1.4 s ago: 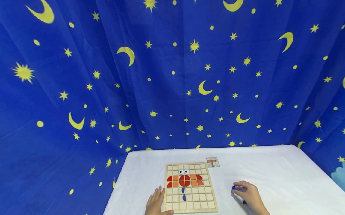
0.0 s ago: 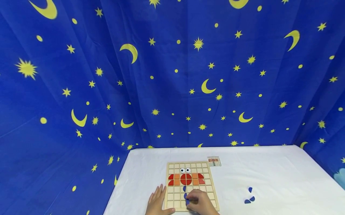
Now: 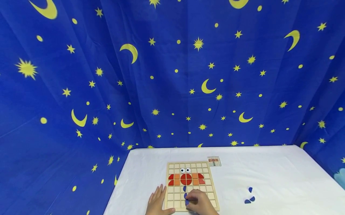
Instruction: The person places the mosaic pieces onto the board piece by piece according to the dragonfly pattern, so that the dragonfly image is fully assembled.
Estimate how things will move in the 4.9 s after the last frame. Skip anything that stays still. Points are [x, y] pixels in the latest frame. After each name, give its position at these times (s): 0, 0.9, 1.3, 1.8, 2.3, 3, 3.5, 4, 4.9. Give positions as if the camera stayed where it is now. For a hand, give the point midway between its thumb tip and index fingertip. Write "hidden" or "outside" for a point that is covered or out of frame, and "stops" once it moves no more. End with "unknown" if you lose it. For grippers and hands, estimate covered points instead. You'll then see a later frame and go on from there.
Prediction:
right hand: [184, 203] [182, 207] [183, 207] [182, 205] [180, 200] [183, 198] [183, 199] [182, 206] [182, 194]

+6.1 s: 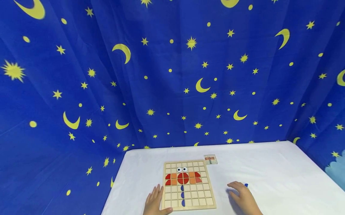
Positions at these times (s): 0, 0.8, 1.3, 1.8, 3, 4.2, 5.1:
blue semicircle mosaic piece: hidden [243, 204] [243, 204] [243, 203] [209, 189] [187, 187] [186, 187]
right hand: [227, 190] [239, 199] [239, 205] [238, 204] [204, 189] [182, 189] [182, 190]

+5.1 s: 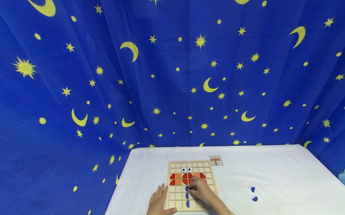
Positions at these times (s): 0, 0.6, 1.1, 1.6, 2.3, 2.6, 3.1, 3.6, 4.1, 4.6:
right hand: [187, 191] [188, 188] [199, 186] [215, 184] [237, 188] [246, 192] [252, 198] [253, 199] [251, 199] [247, 197]

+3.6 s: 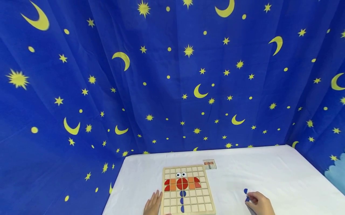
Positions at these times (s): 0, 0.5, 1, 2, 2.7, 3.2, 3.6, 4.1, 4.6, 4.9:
blue semicircle mosaic piece: [247, 199] [247, 199] [245, 197] [203, 194] [188, 198] [186, 199] stops
right hand: [246, 200] [244, 200] [240, 198] [198, 194] [183, 199] [181, 201] [181, 202] [182, 201] [192, 195] [201, 193]

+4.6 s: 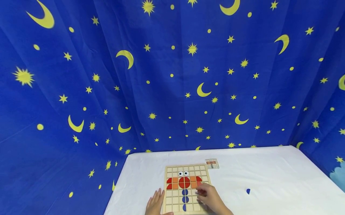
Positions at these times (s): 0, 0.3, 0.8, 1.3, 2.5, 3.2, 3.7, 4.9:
blue semicircle mosaic piece: [248, 191] [248, 191] [248, 191] hidden [246, 192] [245, 193] [243, 192] [213, 189]
right hand: [194, 194] [203, 192] [222, 190] [236, 190] [243, 193] [242, 193] [240, 192] [209, 189]

